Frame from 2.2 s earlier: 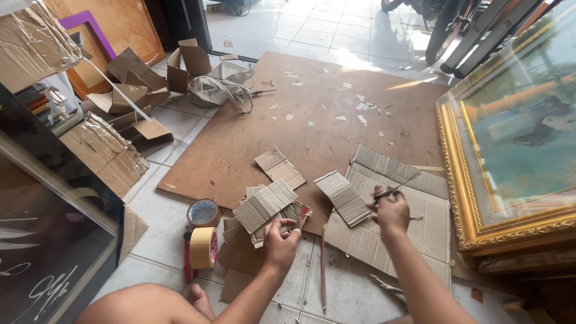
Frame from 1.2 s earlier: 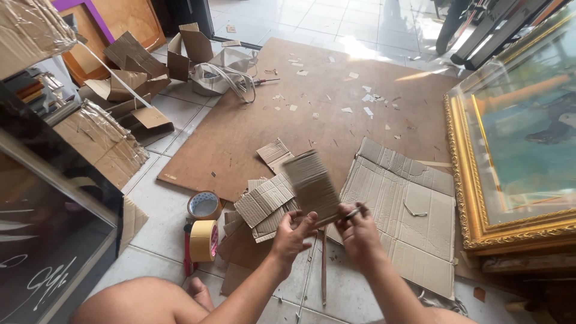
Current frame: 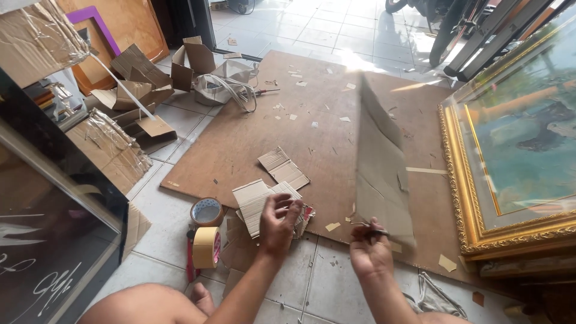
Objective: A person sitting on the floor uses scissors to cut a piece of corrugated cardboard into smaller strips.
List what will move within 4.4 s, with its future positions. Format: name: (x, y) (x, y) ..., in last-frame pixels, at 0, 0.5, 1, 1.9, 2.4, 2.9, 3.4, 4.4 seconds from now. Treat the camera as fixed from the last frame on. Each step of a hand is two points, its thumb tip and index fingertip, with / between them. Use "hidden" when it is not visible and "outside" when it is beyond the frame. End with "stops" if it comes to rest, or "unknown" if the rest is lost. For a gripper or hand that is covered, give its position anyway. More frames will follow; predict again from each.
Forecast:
scissors: (373, 230) (339, 257) (331, 255) (329, 250) (361, 241) (344, 246) (310, 253) (306, 264)
large corrugated cardboard sheet: (383, 167) (298, 166) (298, 186) (319, 182) (322, 180) (247, 170) (254, 188) (250, 193)
left hand: (298, 203)/(291, 196) (291, 208)/(297, 209) (267, 218)/(251, 210) (271, 215)/(262, 195) (300, 234)/(301, 232) (284, 215)/(291, 213) (287, 222)/(298, 225) (287, 223)/(298, 239)
right hand: (379, 223)/(379, 224) (326, 264)/(348, 240) (323, 252)/(320, 265) (321, 248)/(321, 263) (353, 231)/(353, 218) (333, 244)/(333, 245) (301, 264)/(300, 269) (294, 260)/(300, 276)

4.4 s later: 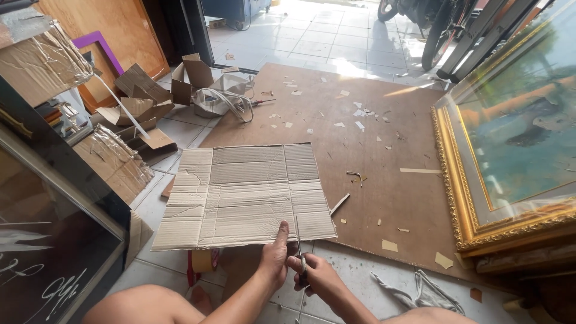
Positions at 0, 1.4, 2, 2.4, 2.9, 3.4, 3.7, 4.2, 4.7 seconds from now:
scissors: (301, 261) (300, 267) (305, 248) (304, 242) (303, 248) (311, 245) stops
large corrugated cardboard sheet: (248, 196) (244, 197) (252, 179) (254, 179) (250, 182) (260, 180) (259, 181) (267, 187) (266, 189)
left hand: (283, 223)/(295, 239) (281, 228)/(293, 240) (290, 216)/(302, 232) (290, 213)/(302, 230) (290, 215)/(300, 229) (300, 220)/(308, 239) (299, 219)/(308, 240) (306, 223)/(310, 250) (301, 224)/(307, 250)
right hand: (290, 257)/(296, 273) (288, 265)/(294, 281) (295, 250)/(294, 261) (295, 247)/(294, 259) (292, 250)/(296, 261) (301, 240)/(302, 256) (300, 242)/(300, 253) (306, 238)/(307, 259) (306, 241)/(303, 261)

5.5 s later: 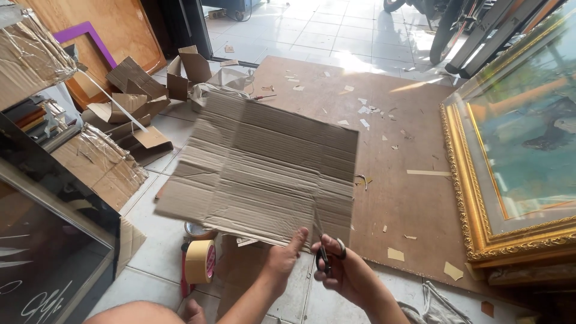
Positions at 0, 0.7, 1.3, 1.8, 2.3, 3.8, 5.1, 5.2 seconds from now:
scissors: (321, 243) (326, 241) (328, 236) (329, 237) (338, 233) (360, 225) (371, 223) (372, 224)
large corrugated cardboard sheet: (263, 173) (273, 196) (274, 199) (275, 204) (281, 199) (300, 201) (307, 205) (305, 202)
left hand: (303, 232)/(307, 255) (318, 243)/(326, 257) (306, 243)/(324, 259) (308, 242)/(326, 270) (317, 249)/(326, 255) (328, 260)/(328, 282) (331, 265)/(326, 288) (330, 265)/(324, 289)
right hand: (328, 237)/(316, 252) (321, 235)/(316, 254) (323, 233)/(316, 251) (321, 235)/(319, 254) (329, 230)/(323, 242) (350, 222)/(344, 236) (360, 219)/(358, 236) (360, 218)/(359, 238)

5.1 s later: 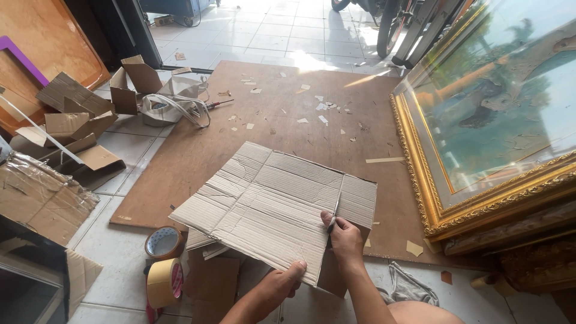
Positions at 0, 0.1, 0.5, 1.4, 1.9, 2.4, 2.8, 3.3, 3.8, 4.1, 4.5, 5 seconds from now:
scissors: (334, 216) (335, 216) (338, 217) (347, 216) (351, 214) (359, 212) (355, 215) (362, 216) (373, 221) (332, 221) (342, 217) (336, 228)
large corrugated cardboard sheet: (270, 207) (268, 204) (268, 195) (273, 208) (275, 210) (277, 211) (275, 210) (280, 210) (292, 185) (241, 187) (253, 199) (282, 191)
left hand: (300, 263)/(297, 287) (299, 263)/(296, 288) (300, 270)/(310, 285) (299, 266)/(292, 293) (297, 268)/(293, 294) (295, 270)/(290, 296) (292, 264)/(288, 289) (281, 265)/(282, 285) (234, 221)/(259, 220) (256, 221)/(255, 213) (248, 223)/(242, 223) (259, 220)/(251, 208)
right hand: (323, 213)/(324, 230) (323, 213)/(325, 232) (327, 214)/(330, 238) (336, 211)/(333, 224) (343, 206)/(339, 224) (352, 205)/(346, 216) (349, 206)/(343, 216) (360, 204)/(353, 212) (363, 211)/(364, 211) (318, 221)/(317, 218) (332, 210)/(328, 212) (321, 226)/(331, 224)

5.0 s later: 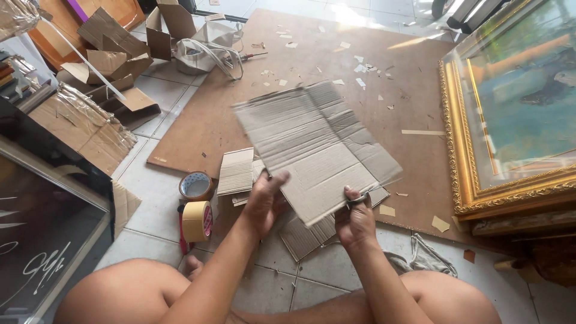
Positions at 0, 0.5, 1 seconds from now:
scissors: (364, 195) (383, 196) (368, 198)
large corrugated cardboard sheet: (315, 151) (313, 144) (303, 146)
left hand: (291, 177)/(282, 165) (271, 188)/(270, 165) (288, 181)/(311, 179)
right hand: (349, 191)/(360, 191) (362, 188)/(375, 192) (350, 190)/(359, 195)

